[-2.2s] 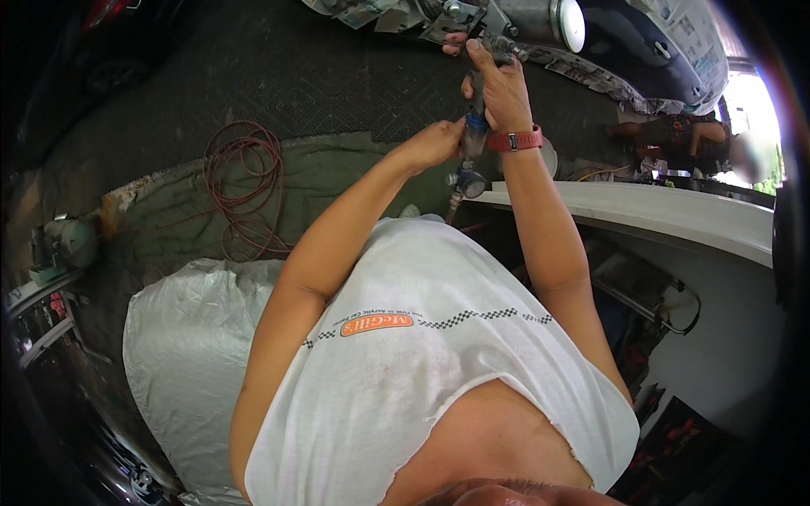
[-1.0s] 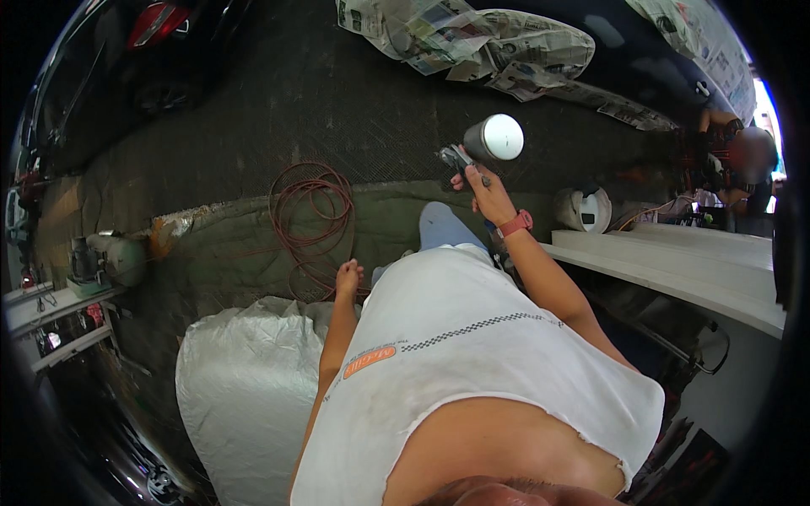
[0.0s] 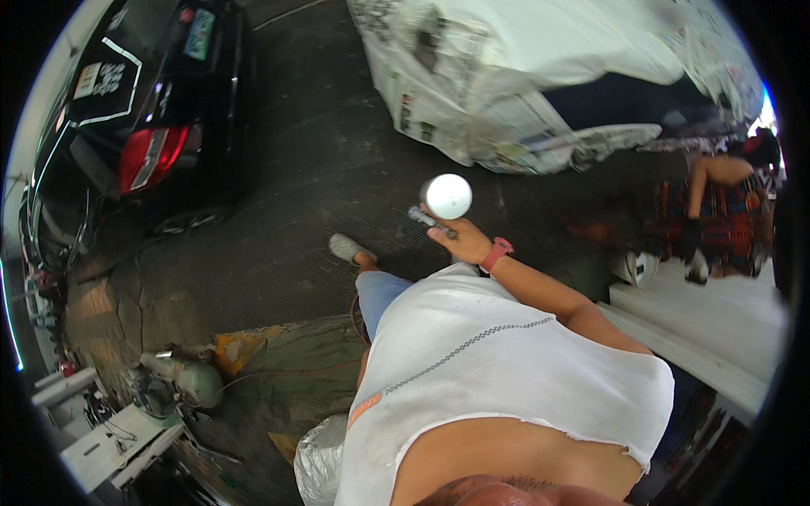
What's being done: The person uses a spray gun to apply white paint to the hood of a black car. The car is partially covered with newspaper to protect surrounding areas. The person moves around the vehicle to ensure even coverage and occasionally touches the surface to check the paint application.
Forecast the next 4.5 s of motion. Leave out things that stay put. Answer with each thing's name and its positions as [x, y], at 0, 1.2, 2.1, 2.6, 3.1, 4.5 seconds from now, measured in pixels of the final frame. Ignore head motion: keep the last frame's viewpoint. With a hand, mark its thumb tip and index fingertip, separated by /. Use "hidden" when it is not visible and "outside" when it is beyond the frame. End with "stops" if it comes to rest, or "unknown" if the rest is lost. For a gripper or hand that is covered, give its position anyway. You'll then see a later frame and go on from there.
metal spray gun with paint cup: [435, 215] [312, 23] outside outside outside outside
red air hose: [356, 323] hidden hidden hidden outside outside
left hand: [373, 330]/[370, 324] [231, 128]/[235, 138] outside unknown
right hand: [433, 235]/[430, 218] [303, 28]/[314, 22] outside outside outside outside

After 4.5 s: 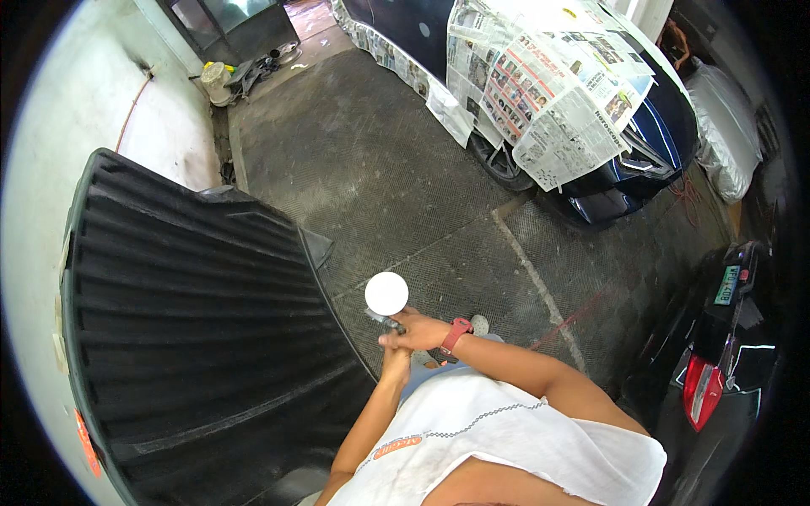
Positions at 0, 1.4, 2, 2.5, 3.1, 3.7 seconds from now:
metal spray gun with paint cup: [386, 316] [368, 289] [316, 278] [334, 189] [352, 107] [297, 67]
red air hose: [557, 329] [491, 380] [536, 373] hidden hidden hidden
left hand: [411, 331]/[407, 323] [386, 294]/[393, 293] [331, 276]/[339, 276] [353, 194]/[360, 200] [334, 159]/[345, 164] [302, 103]/[310, 108]
right hand: [384, 338]/[382, 311] [467, 425]/[460, 435] [490, 372]/[490, 377] [354, 193]/[353, 172] [344, 113]/[346, 111] [293, 69]/[295, 74]

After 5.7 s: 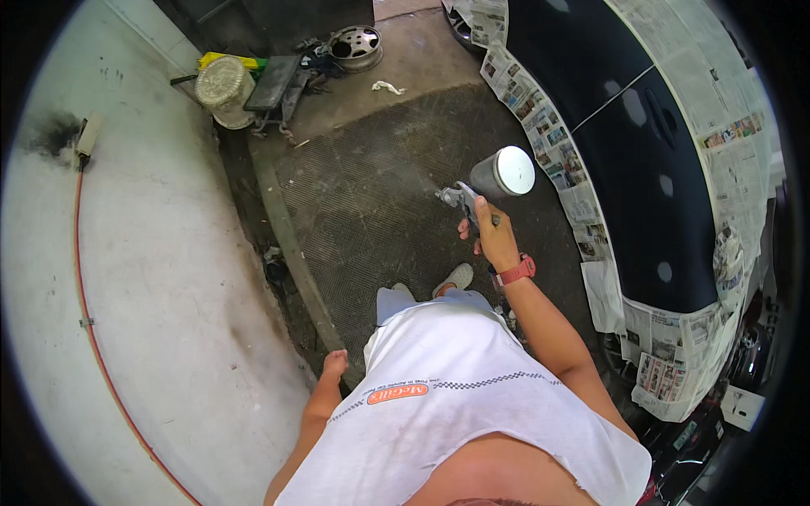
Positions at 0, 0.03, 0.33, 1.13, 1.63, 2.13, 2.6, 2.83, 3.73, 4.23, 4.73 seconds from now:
metal spray gun with paint cup: [476, 194] [477, 193] [469, 186] [464, 195] [442, 196] [461, 191] [520, 162] [569, 175] [638, 188] [650, 172] [666, 188]
red air hose: hidden hidden hidden hidden hidden hidden hidden [641, 291] [668, 229] [684, 201] [652, 188]
left hand: [348, 350]/[349, 354] [347, 346]/[349, 349] [379, 291]/[378, 288] [477, 268]/[483, 267] [459, 269]/[468, 267] [471, 263]/[477, 263] [500, 242]/[502, 241] [458, 257]/[451, 257] [577, 165]/[566, 170] [623, 165]/[620, 158] [634, 186]/[628, 181]
right hand: [479, 200]/[464, 207] [479, 198]/[464, 205] [475, 192]/[458, 198] [467, 206]/[455, 220] [443, 208]/[432, 217] [467, 199]/[454, 212] [525, 175]/[510, 174] [573, 184]/[558, 175] [638, 190]/[632, 184] [652, 174]/[646, 172] [672, 190]/[658, 189]

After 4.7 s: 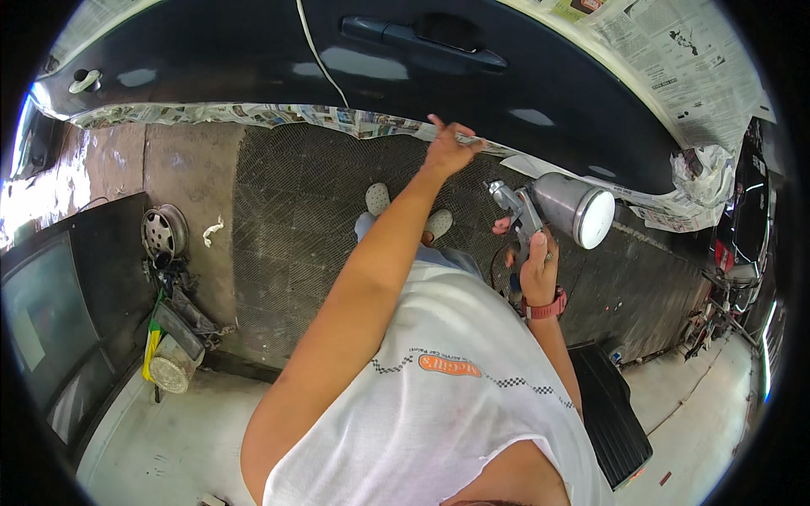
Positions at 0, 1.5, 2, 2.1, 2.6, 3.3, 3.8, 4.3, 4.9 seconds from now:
metal spray gun with paint cup: [529, 209] [539, 210] [566, 132] [565, 127] [515, 80] [511, 68] [527, 80] [565, 101] [571, 161]
red air hose: [494, 266] [495, 261] [529, 248] [537, 245] [583, 227] [581, 215] [580, 214] [583, 210] [599, 236]
left hand: [480, 144]/[466, 136] [475, 117]/[464, 104] [514, 138]/[507, 111] [519, 148]/[519, 115] [425, 117]/[425, 96] [484, 173]/[487, 171] [462, 141]/[457, 113] [464, 29]/[453, 13] [522, 86]/[488, 32]
right hand: [540, 229]/[514, 211] [553, 231]/[524, 214] [576, 144]/[538, 134] [575, 136]/[538, 126] [528, 87]/[492, 85] [529, 81]/[481, 86] [539, 98]/[498, 92] [577, 125]/[531, 105] [574, 183]/[551, 154]

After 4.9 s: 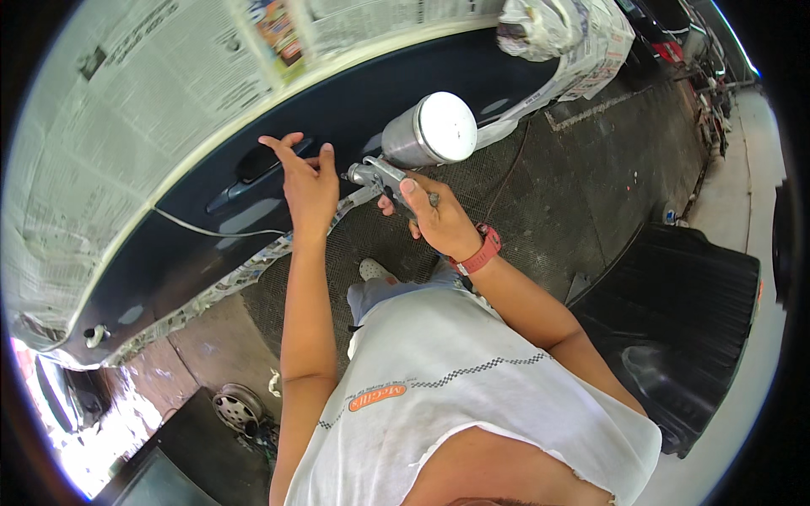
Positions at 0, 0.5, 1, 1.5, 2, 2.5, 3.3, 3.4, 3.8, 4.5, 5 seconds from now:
metal spray gun with paint cup: [392, 166] [540, 132] [583, 117] [548, 120] [456, 214] [535, 269] [395, 258] [402, 251] stops
red air hose: [510, 171] hidden hidden hidden [569, 160] [627, 303] [525, 231] [531, 238] [486, 249] stops
left hand: [327, 146]/[277, 136] [457, 133]/[441, 108] [449, 157]/[436, 139] [450, 350]/[434, 350] [410, 333]/[402, 338] [439, 330]/[425, 330] [439, 341]/[429, 337] [439, 341]/[428, 337] [435, 343]/[425, 338] [452, 322]/[433, 315] [680, 276]/[680, 279]
right hand: [405, 181]/[383, 171] [547, 144]/[522, 140] [586, 127]/[565, 129] [553, 129]/[536, 141] [470, 224]/[452, 223] [530, 286]/[536, 282] [407, 258]/[404, 257] [412, 254]/[410, 251] [414, 259]/[413, 243] [528, 350]/[519, 345] [572, 304]/[564, 302]

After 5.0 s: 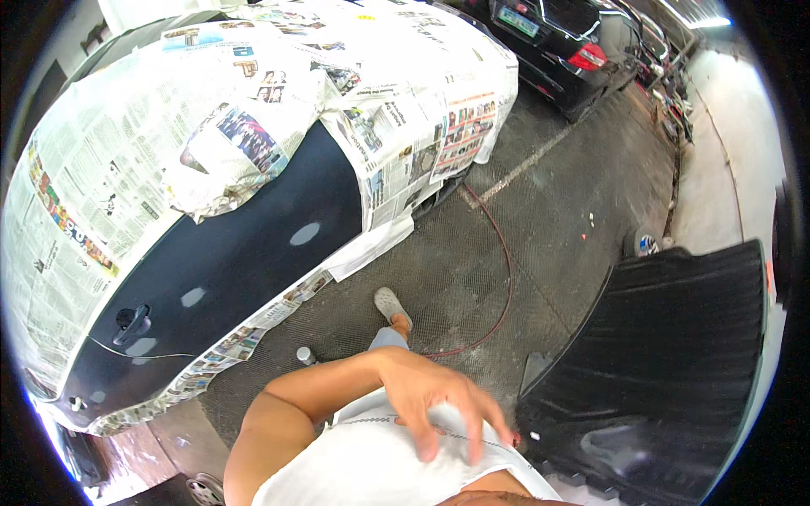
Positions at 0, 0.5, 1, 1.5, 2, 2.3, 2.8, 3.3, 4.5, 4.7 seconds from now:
roll of masking tape: [367, 18] [367, 18] [367, 18] [363, 10] [366, 296] [388, 426] outside outside [125, 472] [123, 461]
left hand: [442, 448]/[475, 441] [346, 183]/[347, 187] [457, 186]/[459, 188] [465, 280]/[459, 293] [443, 355]/[432, 356] [406, 437]/[393, 435] outside outside [127, 473]/[127, 473] [125, 460]/[125, 460]
right hand: [459, 418]/[458, 415] [496, 245]/[495, 239] [386, 34]/[383, 22] [368, 21]/[366, 18] [379, 284]/[380, 286] [398, 412]/[397, 408] outside/[336, 501] outside [131, 469]/[136, 469] [129, 461]/[132, 459]

